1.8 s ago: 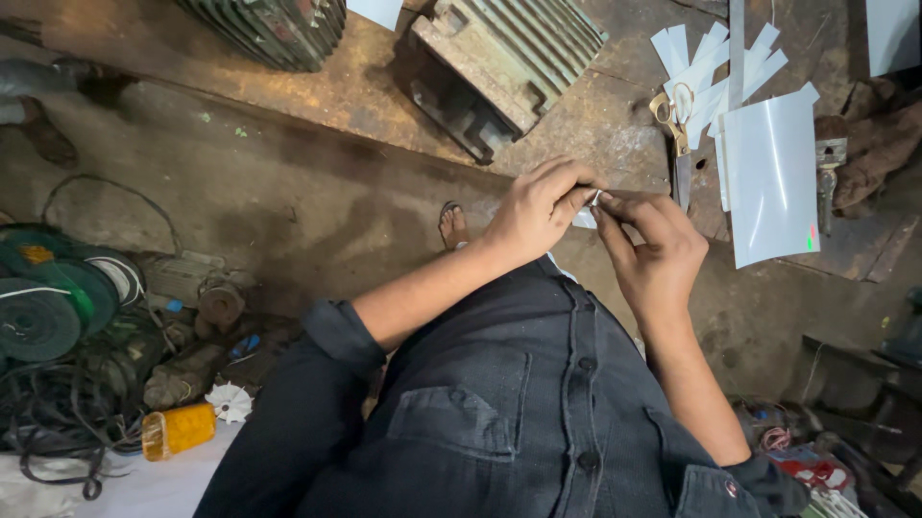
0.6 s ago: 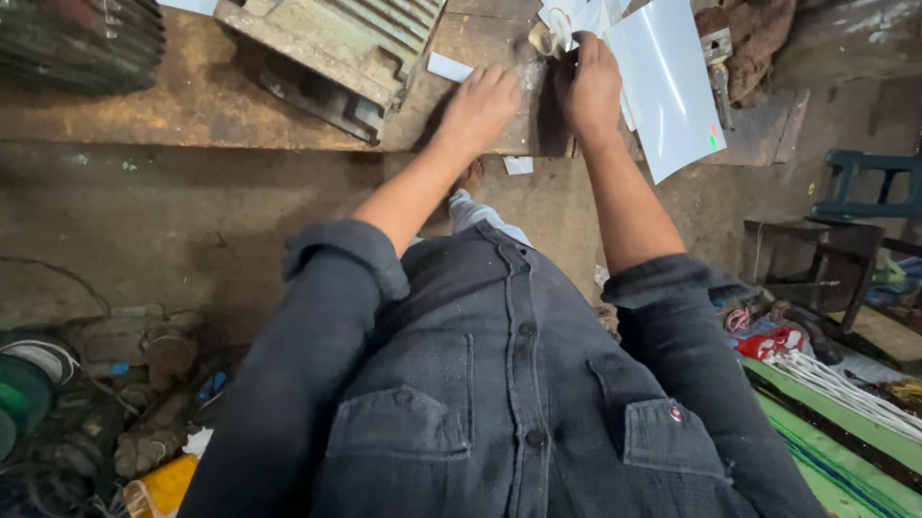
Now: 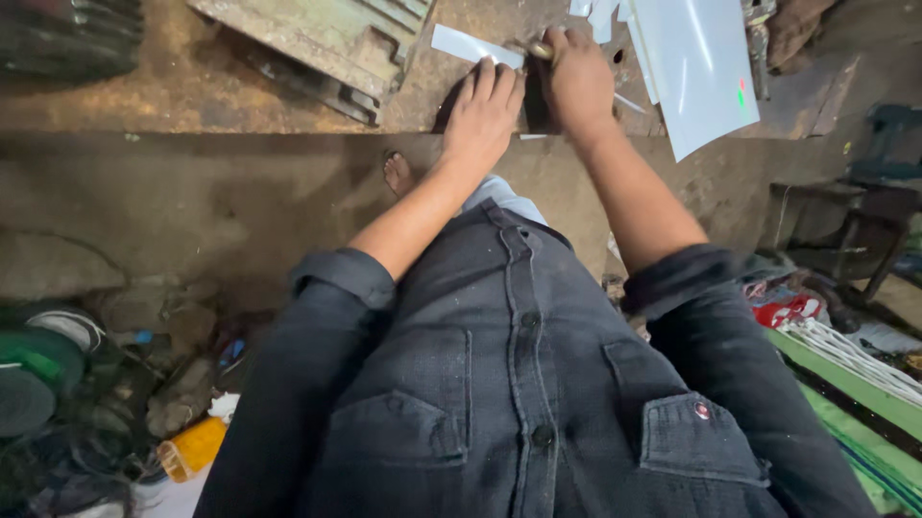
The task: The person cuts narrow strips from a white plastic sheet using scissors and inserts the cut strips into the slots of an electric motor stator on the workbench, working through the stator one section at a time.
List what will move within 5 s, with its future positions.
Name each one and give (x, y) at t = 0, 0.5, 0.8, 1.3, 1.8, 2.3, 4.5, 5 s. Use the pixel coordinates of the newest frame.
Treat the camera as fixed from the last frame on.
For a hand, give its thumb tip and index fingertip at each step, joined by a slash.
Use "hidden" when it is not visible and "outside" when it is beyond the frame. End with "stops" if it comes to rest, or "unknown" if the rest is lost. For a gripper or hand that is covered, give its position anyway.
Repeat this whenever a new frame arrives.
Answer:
brass-handled scissors: (565, 66) (555, 83) (578, 44) (601, 96) (571, 52) (546, 97) (577, 53) (577, 53)
white plastic strip: (477, 49) (474, 48) (463, 54) (545, 68) (464, 45) (471, 51) (435, 52) hidden
left hand: (510, 103)/(522, 59) (510, 101)/(519, 72) (523, 85)/(538, 69) (547, 73)/(538, 59) (526, 61)/(527, 49) (507, 100)/(514, 75) unknown
right hand: (531, 48)/(540, 30) (531, 52)/(531, 35) (544, 29)/(547, 33) (554, 73)/(562, 73) (545, 35)/(561, 11) (523, 62)/(525, 38) (428, 57)/(440, 37) (414, 44)/(425, 32)

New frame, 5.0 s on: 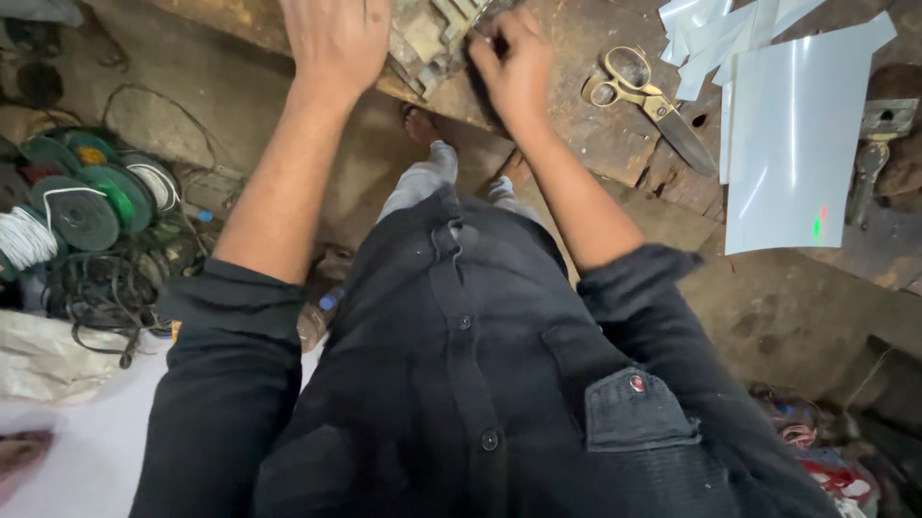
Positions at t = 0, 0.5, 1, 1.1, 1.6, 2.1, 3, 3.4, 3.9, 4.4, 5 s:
white plastic strip: hidden hidden hidden hidden outside (513, 110) (544, 181) (571, 147) (537, 123) (525, 129) (539, 127)
right hand: (478, 35)/(493, 28) (477, 50)/(479, 32) (482, 67)/(483, 38) (518, 51)/(531, 29) (518, 78)/(564, 47) (536, 122)/(537, 109) (564, 177)/(583, 173) (579, 153)/(593, 147) (555, 134)/(566, 115) (537, 150)/(546, 143) (547, 135)/(559, 137)

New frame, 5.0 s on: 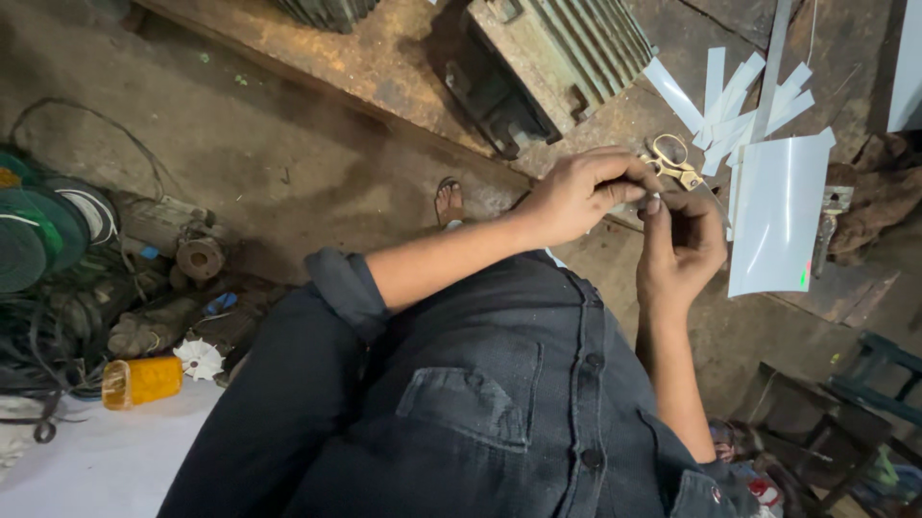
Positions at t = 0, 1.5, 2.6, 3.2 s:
brass-handled scissors: (687, 176) (654, 179) (717, 213) (650, 181)
white plastic strip: (653, 197) (601, 134) (685, 170) (605, 137)
left hand: (638, 196)/(649, 186) (604, 184)/(630, 154) (682, 168)/(680, 157) (607, 186)/(635, 160)
right hand: (653, 203)/(663, 205) (632, 164)/(640, 153) (683, 185)/(684, 187) (639, 162)/(656, 159)

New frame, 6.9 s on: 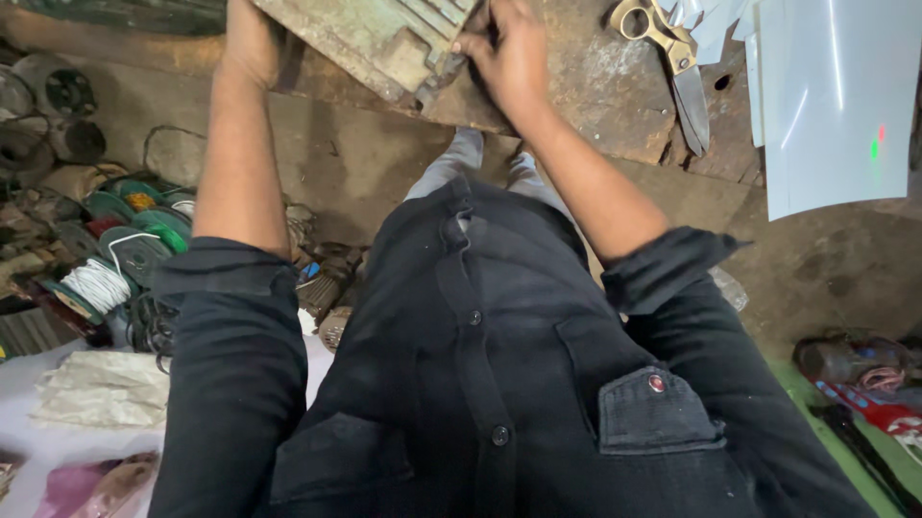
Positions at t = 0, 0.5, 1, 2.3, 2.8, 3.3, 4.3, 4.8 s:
pale green finned motor stator housing: (377, 35) (376, 32) (390, 18) outside outside outside outside outside
right hand: (458, 40)/(486, 31) (456, 41)/(480, 29) (465, 60)/(496, 41) outside (407, 86)/outside (591, 128)/(602, 120) (548, 135)/(557, 114) (509, 126)/(518, 101)

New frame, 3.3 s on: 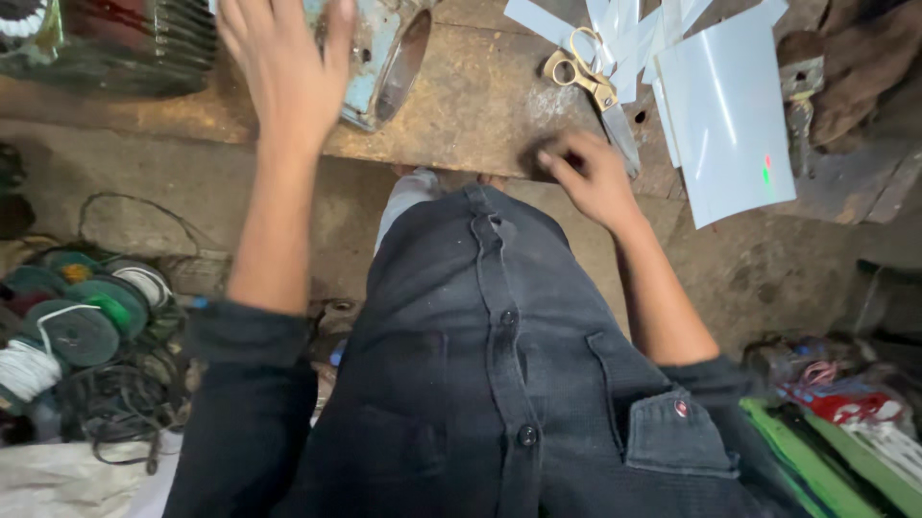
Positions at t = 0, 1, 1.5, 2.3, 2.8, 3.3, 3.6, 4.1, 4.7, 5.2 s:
pale green finned motor stator housing: (328, 27) outside stops
blue and orange sachet: hidden hidden hidden hidden (275, 182) (380, 175) (384, 181) (386, 202) (386, 211) (388, 191)
right hand: (541, 160)/(549, 153) (506, 169)/(511, 150) (471, 162)/(476, 141) (485, 171)/(488, 152) (359, 174)/(350, 132) (413, 176)/(412, 146) (420, 170)/(420, 143) (387, 193)/(393, 160) (389, 198)/(397, 171) (447, 178)/(438, 164)

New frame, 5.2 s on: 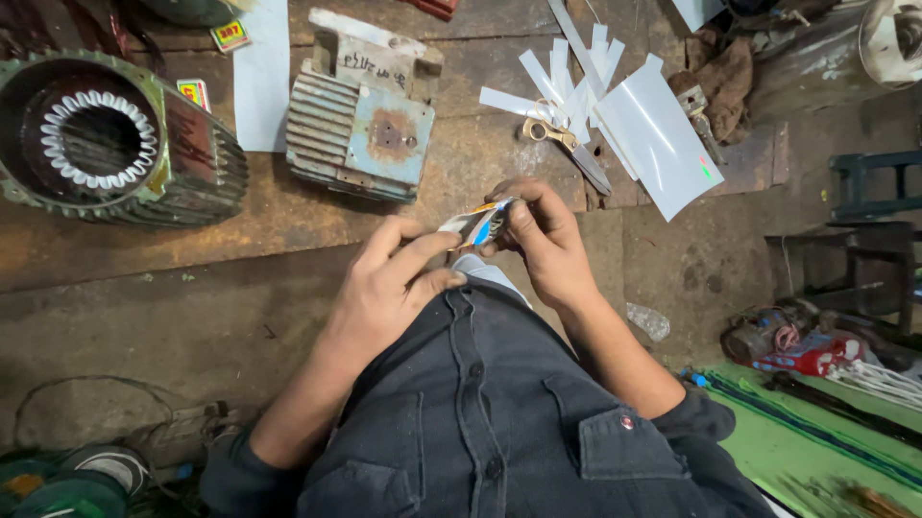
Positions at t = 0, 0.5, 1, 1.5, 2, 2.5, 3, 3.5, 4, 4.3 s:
blue and orange sachet: (475, 227) (475, 245) (648, 263) outside outside outside (745, 346) (581, 247) (600, 226) (681, 97)
left hand: (448, 269)/(449, 238) (435, 270)/(447, 255) (430, 290)/(411, 263) (427, 270)/(421, 251) (431, 238)/(430, 228) (439, 250)/(438, 238) (445, 267)/(441, 248) (573, 231)/(578, 208) (598, 210)/(600, 193) (544, 218)/(536, 201)
right hand: (512, 209)/(497, 203) (484, 256)/(484, 227) (655, 260)/(656, 218) outside unknown

